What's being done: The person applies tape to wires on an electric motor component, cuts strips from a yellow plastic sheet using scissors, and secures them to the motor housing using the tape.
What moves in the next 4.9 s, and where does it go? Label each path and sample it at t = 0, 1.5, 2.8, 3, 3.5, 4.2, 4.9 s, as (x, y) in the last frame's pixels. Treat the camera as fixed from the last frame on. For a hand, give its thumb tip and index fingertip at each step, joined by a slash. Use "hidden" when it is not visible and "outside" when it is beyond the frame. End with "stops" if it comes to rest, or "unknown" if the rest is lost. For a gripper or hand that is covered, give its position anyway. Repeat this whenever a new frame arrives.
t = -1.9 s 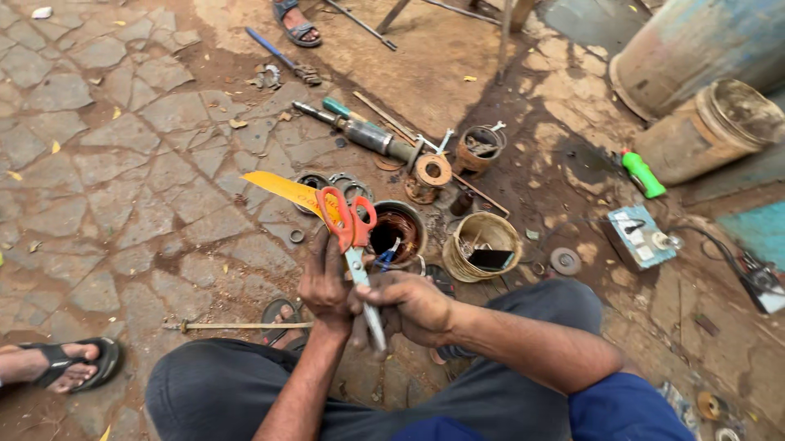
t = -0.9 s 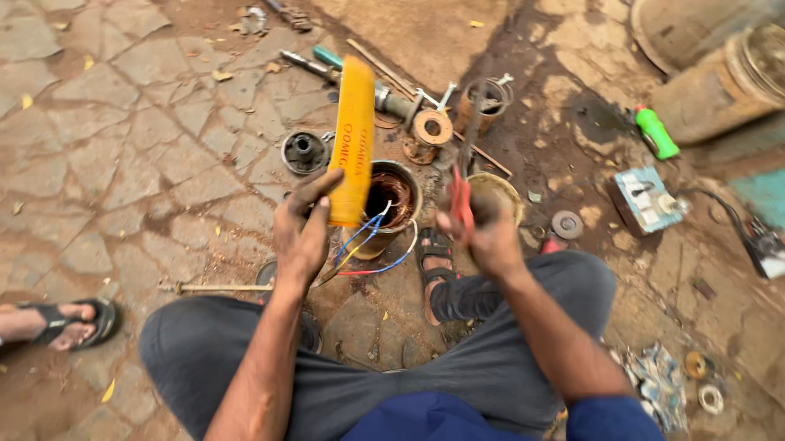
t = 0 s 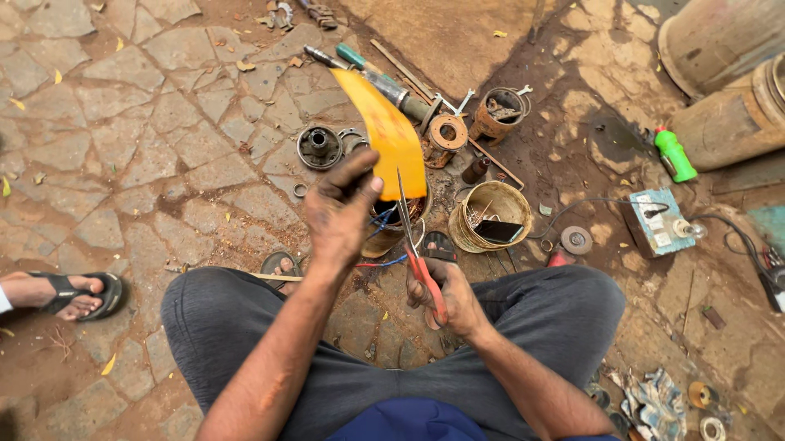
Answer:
orange-handled scissors: (411, 249) (422, 238) stops
wide yellow printed sheet: (392, 141) (420, 159) (425, 176) (427, 178) (422, 175) (437, 178) (436, 189)
left hand: (380, 184)/(367, 155) (411, 216)/(404, 187) (408, 205)/(400, 174) (408, 206)/(401, 177) (405, 207)/(399, 176) (417, 222)/(413, 191) (408, 203)/(402, 174)
right hand: (407, 290)/(411, 289) (411, 271)/(419, 276) (411, 274)/(417, 270) (416, 271)/(414, 267) (426, 273)/(410, 264) (420, 267)/(418, 253) (420, 279)/(418, 267)

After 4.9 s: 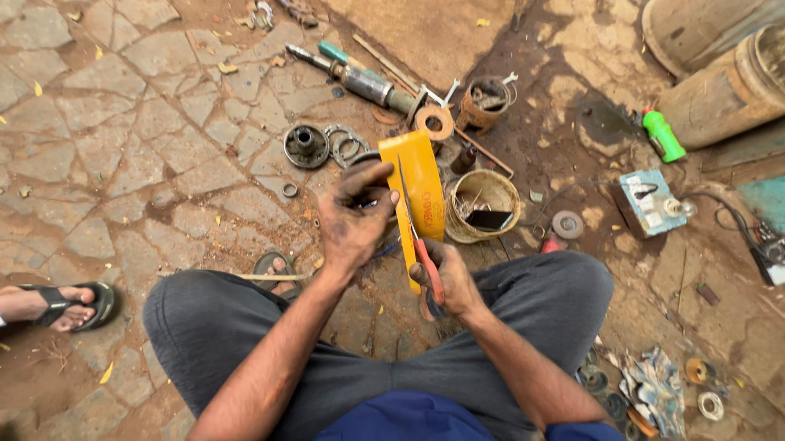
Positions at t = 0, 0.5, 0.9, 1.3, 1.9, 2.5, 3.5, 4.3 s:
orange-handled scissors: (413, 230) (425, 236) (429, 238) (444, 233) (506, 213) (528, 191) (493, 232) (476, 214)
wide yellow printed sheet: (420, 181) (440, 190) (456, 184) (484, 191) (586, 171) (573, 157) (521, 223) (521, 223)
narrow yellow tape strip: hidden hidden hidden hidden hidden (494, 230) (457, 253) (453, 312)
left hand: (395, 197)/(387, 168) (411, 206)/(405, 175) (416, 204)/(410, 171) (437, 210)/(435, 180) (499, 212)/(512, 176) (512, 193)/(529, 167) (448, 224)/(439, 203) (431, 264)/(432, 234)
right hand: (411, 272)/(409, 261) (421, 275)/(421, 255) (418, 276)/(422, 270) (432, 266)/(431, 256) (492, 237)/(481, 234) (524, 208)/(510, 213) (476, 257)/(469, 253) (446, 247)/(450, 232)

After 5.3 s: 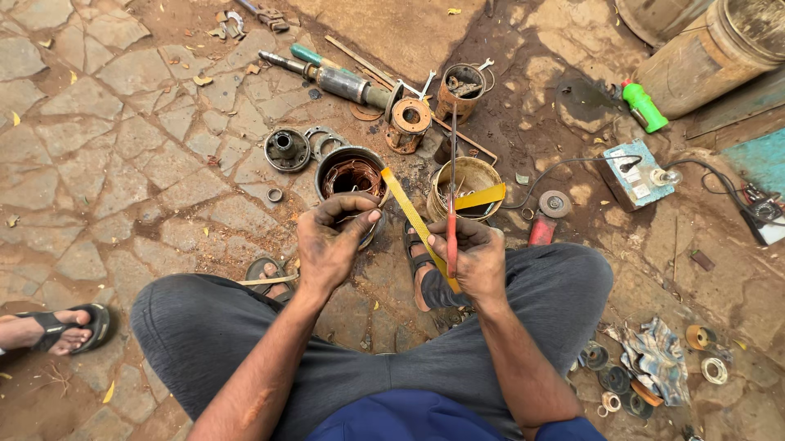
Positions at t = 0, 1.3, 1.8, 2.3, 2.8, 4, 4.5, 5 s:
orange-handled scissors: (451, 200) (504, 185) (508, 193) (498, 180) (437, 204) (388, 248) (406, 247) (414, 248)
narrow yellow tape strip: (420, 228) (436, 215) (439, 220) (439, 244) (414, 235) (344, 171) (365, 202) (365, 207)
left hand: (376, 215)/(372, 204) (400, 235)/(404, 226) (411, 246)/(411, 231) (398, 237)/(399, 231) (381, 232)/(380, 226) (302, 184)/(285, 175) (329, 197)/(313, 189) (322, 196)/(309, 191)
right hand: (431, 237)/(433, 227) (473, 219)/(471, 202) (476, 212)/(481, 205) (475, 210)/(472, 197) (450, 245)/(434, 213) (417, 257)/(404, 284) (446, 268)/(393, 262) (443, 288)/(415, 274)

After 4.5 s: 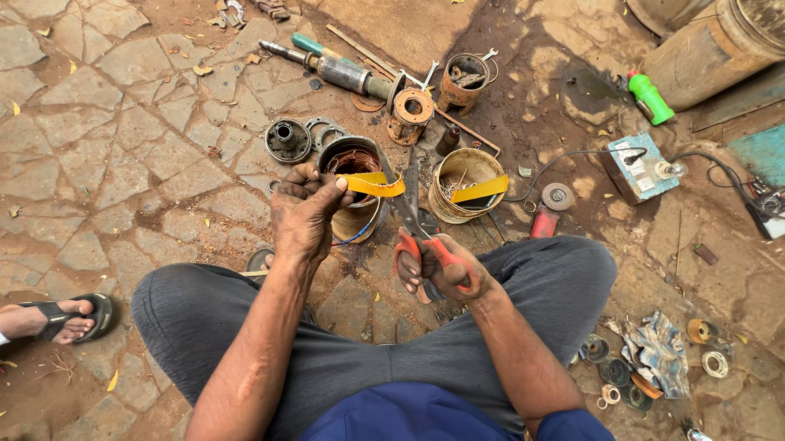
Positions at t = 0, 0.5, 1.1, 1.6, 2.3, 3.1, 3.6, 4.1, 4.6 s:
orange-handled scissors: (415, 228) (422, 231) (405, 257) (395, 271) stops
narrow yellow tape strip: (372, 186) (371, 191) hidden hidden (384, 265) (419, 233) (406, 224) (399, 218) (407, 223)
narrow yellow tape strip: hidden (370, 179) hidden hidden (373, 287) stops
left hand: (336, 180)/(320, 172) (329, 178)/(315, 174) (387, 279)/(386, 273) (376, 282)/(373, 274) (371, 263)/(367, 263) (400, 225)/(404, 223) (390, 227)/(400, 228) (389, 222)/(398, 223) (399, 231)/(394, 230)
right hand: (453, 252)/(399, 247) (448, 273)/(420, 259) (392, 240)/(414, 235) (392, 274)/(396, 266) (389, 282)/(392, 270) (419, 246)/(424, 225) (428, 234)/(415, 217) (409, 222)/(403, 210) (444, 204)/(433, 209)

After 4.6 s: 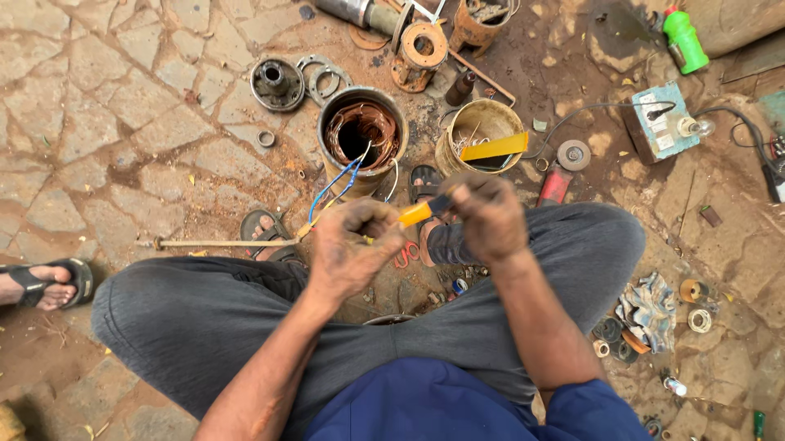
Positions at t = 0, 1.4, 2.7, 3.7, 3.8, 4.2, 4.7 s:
narrow yellow tape strip: (415, 214) (409, 243) (389, 201) (366, 211) (364, 211) (360, 214) (355, 151)
cable with blue, yellow and red wires: (326, 198) (326, 198) (363, 186) (344, 188) (343, 188) (346, 186) (354, 184)
left hand: (405, 228)/(399, 224) (402, 251)/(391, 248) (338, 203)/(345, 191) (335, 184)/(338, 168) (339, 188)/(336, 180) (342, 195)/(341, 187) (347, 195)/(356, 186)
right hand: (459, 190)/(445, 194) (422, 236)/(417, 237) (390, 185)/(390, 181) (366, 182)/(360, 178) (363, 186)/(359, 181) (366, 186)/(364, 170) (373, 178)/(376, 166)

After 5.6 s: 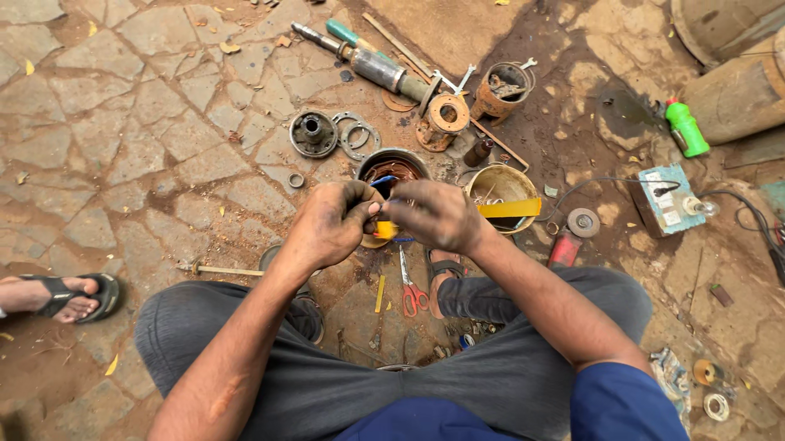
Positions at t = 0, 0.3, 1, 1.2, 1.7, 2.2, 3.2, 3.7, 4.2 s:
narrow yellow tape strip: (385, 229) (441, 146) (395, 233) (422, 218) (384, 188) (419, 218) (445, 143) (399, 216) (395, 210)
cable with blue, yellow and red wires: (378, 208) (390, 208) (388, 214) (388, 213) (387, 204) (388, 198) (395, 201) (391, 196) (385, 200)
left hand: (379, 202)/(382, 211) (384, 206)/(388, 202) (386, 212)/(388, 213) (384, 206)/(386, 201) (373, 205)/(376, 194) (381, 196)/(387, 190) (388, 204)/(394, 197) (390, 201)/(390, 198) (384, 198)/(387, 192)
right hand: (392, 214)/(387, 202) (413, 174)/(412, 167) (414, 221)/(404, 217) (427, 202)/(426, 194) (408, 214)/(391, 168) (403, 218)/(419, 196) (421, 167)/(424, 160) (409, 210)/(407, 191) (418, 215)/(403, 165)

